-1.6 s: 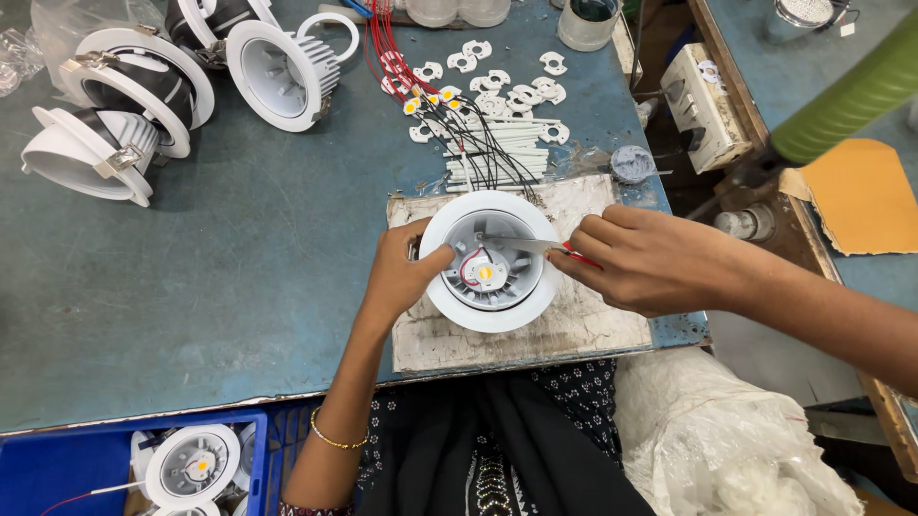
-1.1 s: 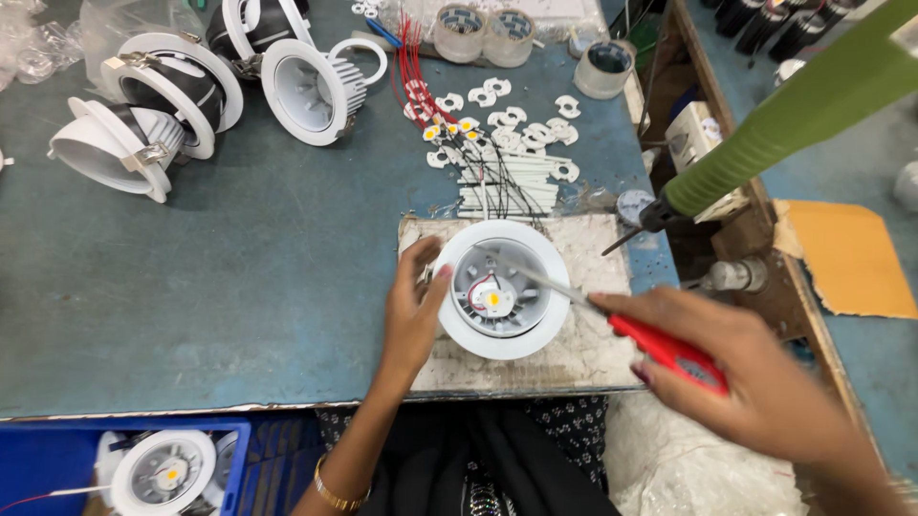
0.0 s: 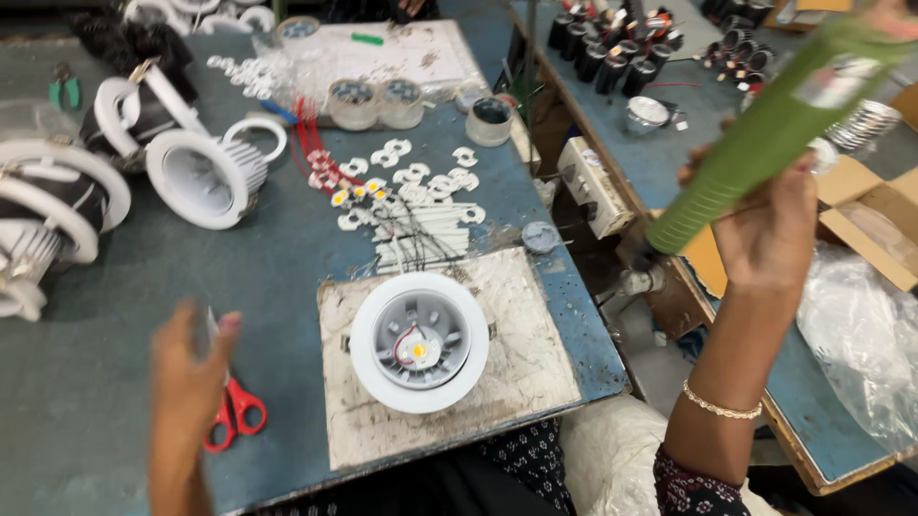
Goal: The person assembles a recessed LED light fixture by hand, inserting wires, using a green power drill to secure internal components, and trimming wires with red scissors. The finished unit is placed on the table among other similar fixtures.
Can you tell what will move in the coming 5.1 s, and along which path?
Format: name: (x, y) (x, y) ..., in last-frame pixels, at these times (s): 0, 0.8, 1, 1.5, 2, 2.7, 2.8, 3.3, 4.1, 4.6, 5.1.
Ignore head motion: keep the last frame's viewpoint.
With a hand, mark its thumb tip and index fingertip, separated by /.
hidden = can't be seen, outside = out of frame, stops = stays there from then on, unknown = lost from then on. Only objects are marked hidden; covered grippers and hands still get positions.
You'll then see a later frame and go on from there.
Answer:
white light fixture with yellow LED and wires: (419, 341) (438, 332) (439, 332) (440, 335) (438, 335) (437, 330) (436, 331) (433, 327) (434, 329) (447, 339) (468, 363)
green power drill: (753, 143) (525, 157) (518, 157) (518, 158) (500, 165) (448, 148) (437, 152) (437, 158) (636, 165) (672, 209) (672, 209)
left hand: (242, 327)/(208, 310) (391, 347)/(368, 315) (393, 347)/(369, 317) (393, 348)/(370, 319) (392, 349)/(368, 318) (390, 349)/(368, 314) (390, 349)/(368, 313) (388, 346)/(367, 312) (355, 327)/(363, 302) (400, 261)/(410, 255) (434, 291)/(435, 288)
right hand: (829, 170)/(725, 165) (592, 186)/(464, 193) (580, 187)/(456, 191) (579, 189)/(461, 199) (535, 214)/(435, 214) (496, 183)/(407, 194) (485, 178)/(402, 192) (484, 173)/(400, 190) (714, 171)/(605, 189) (510, 301)/(499, 289) (478, 331)/(470, 338)

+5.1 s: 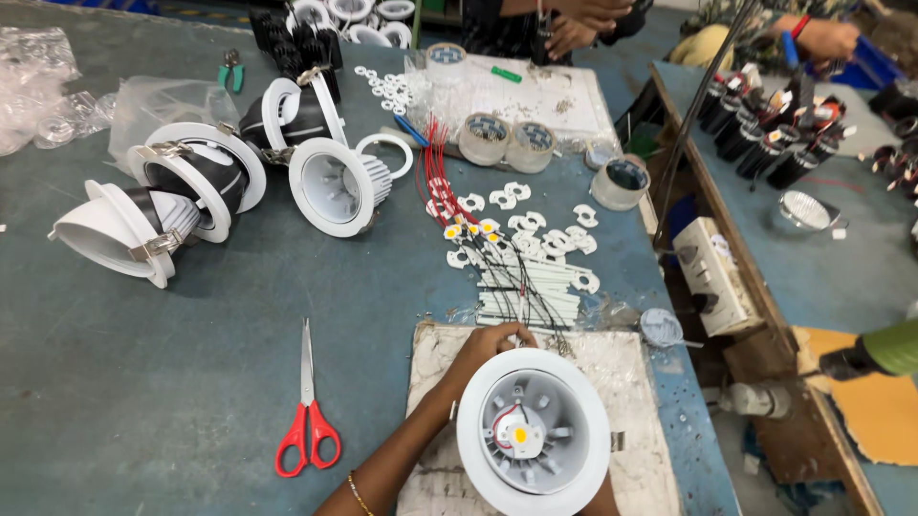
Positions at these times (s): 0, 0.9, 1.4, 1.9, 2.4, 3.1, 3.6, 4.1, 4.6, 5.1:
white light fixture with yellow LED and wires: (534, 433) (543, 431) (516, 440) (498, 441) (462, 420) (523, 436) (521, 428) (497, 389) (472, 321) (608, 259)
left hand: (529, 355)/(529, 350) (506, 323)/(501, 302) (499, 330)/(501, 316) (494, 331)/(494, 316) (459, 306)/(450, 290) (499, 400)/(550, 346) (489, 390)/(532, 339) (459, 365)/(478, 301) (434, 318)/(424, 258) (588, 235)/(617, 197)
right hand: (561, 407)/(545, 408) (565, 425)/(555, 417) (552, 432)/(547, 419) (543, 431)/(543, 411) (522, 430)/(526, 404) (539, 470)/(543, 439) (539, 471)/(547, 435) (548, 423)/(558, 393) (545, 404)/(544, 395) (539, 405)/(536, 396)

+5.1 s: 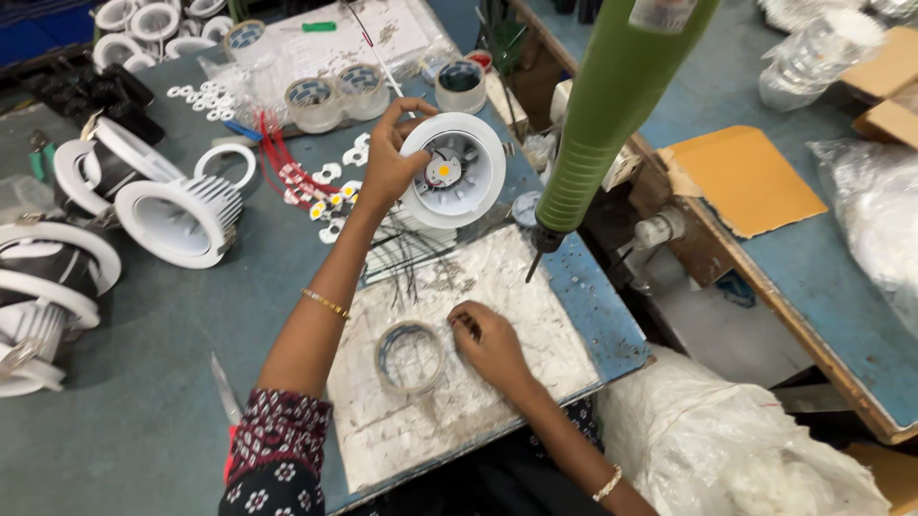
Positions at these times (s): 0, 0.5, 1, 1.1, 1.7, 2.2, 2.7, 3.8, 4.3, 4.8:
white light fixture with yellow LED and wires: (452, 171) (477, 151) (462, 143) (462, 142) (467, 139) (457, 140) (445, 137) stops
white light fixture housing without LED: (26, 348) (26, 348) (26, 348) (26, 348) (26, 348) (26, 348) (26, 348) outside outside (2, 370)
left hand: (426, 157)/(430, 108) (471, 131)/(479, 93) (457, 123)/(467, 84) (457, 127)/(464, 80) (460, 150)/(434, 103) (440, 136)/(427, 90) (424, 123)/(386, 61) outside outside outside

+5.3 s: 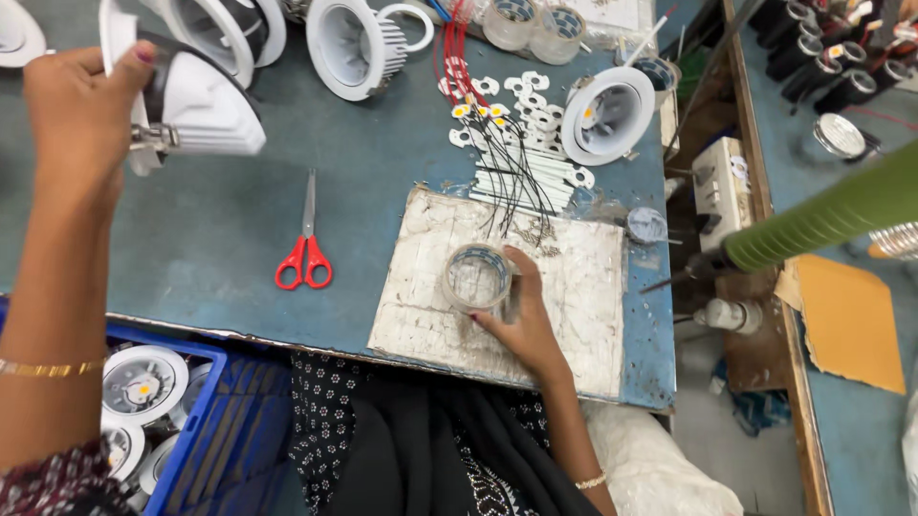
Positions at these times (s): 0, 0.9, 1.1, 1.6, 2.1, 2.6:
white light fixture housing without LED: (175, 93) (504, 298) stops
roll of clear tape: (478, 280) hidden hidden hidden hidden (472, 322)
left hand: (155, 53)/(155, 80) (479, 359)/(495, 342) (492, 369)/(506, 339) (352, 322)/(348, 323) (349, 351)/(345, 333) (369, 350)/(365, 330)
right hand: (474, 312)/(504, 261) (583, 330)/(586, 308) (571, 336)/(583, 315) (624, 362)/(624, 357) (596, 373)/(613, 367) (602, 343)/(616, 335)

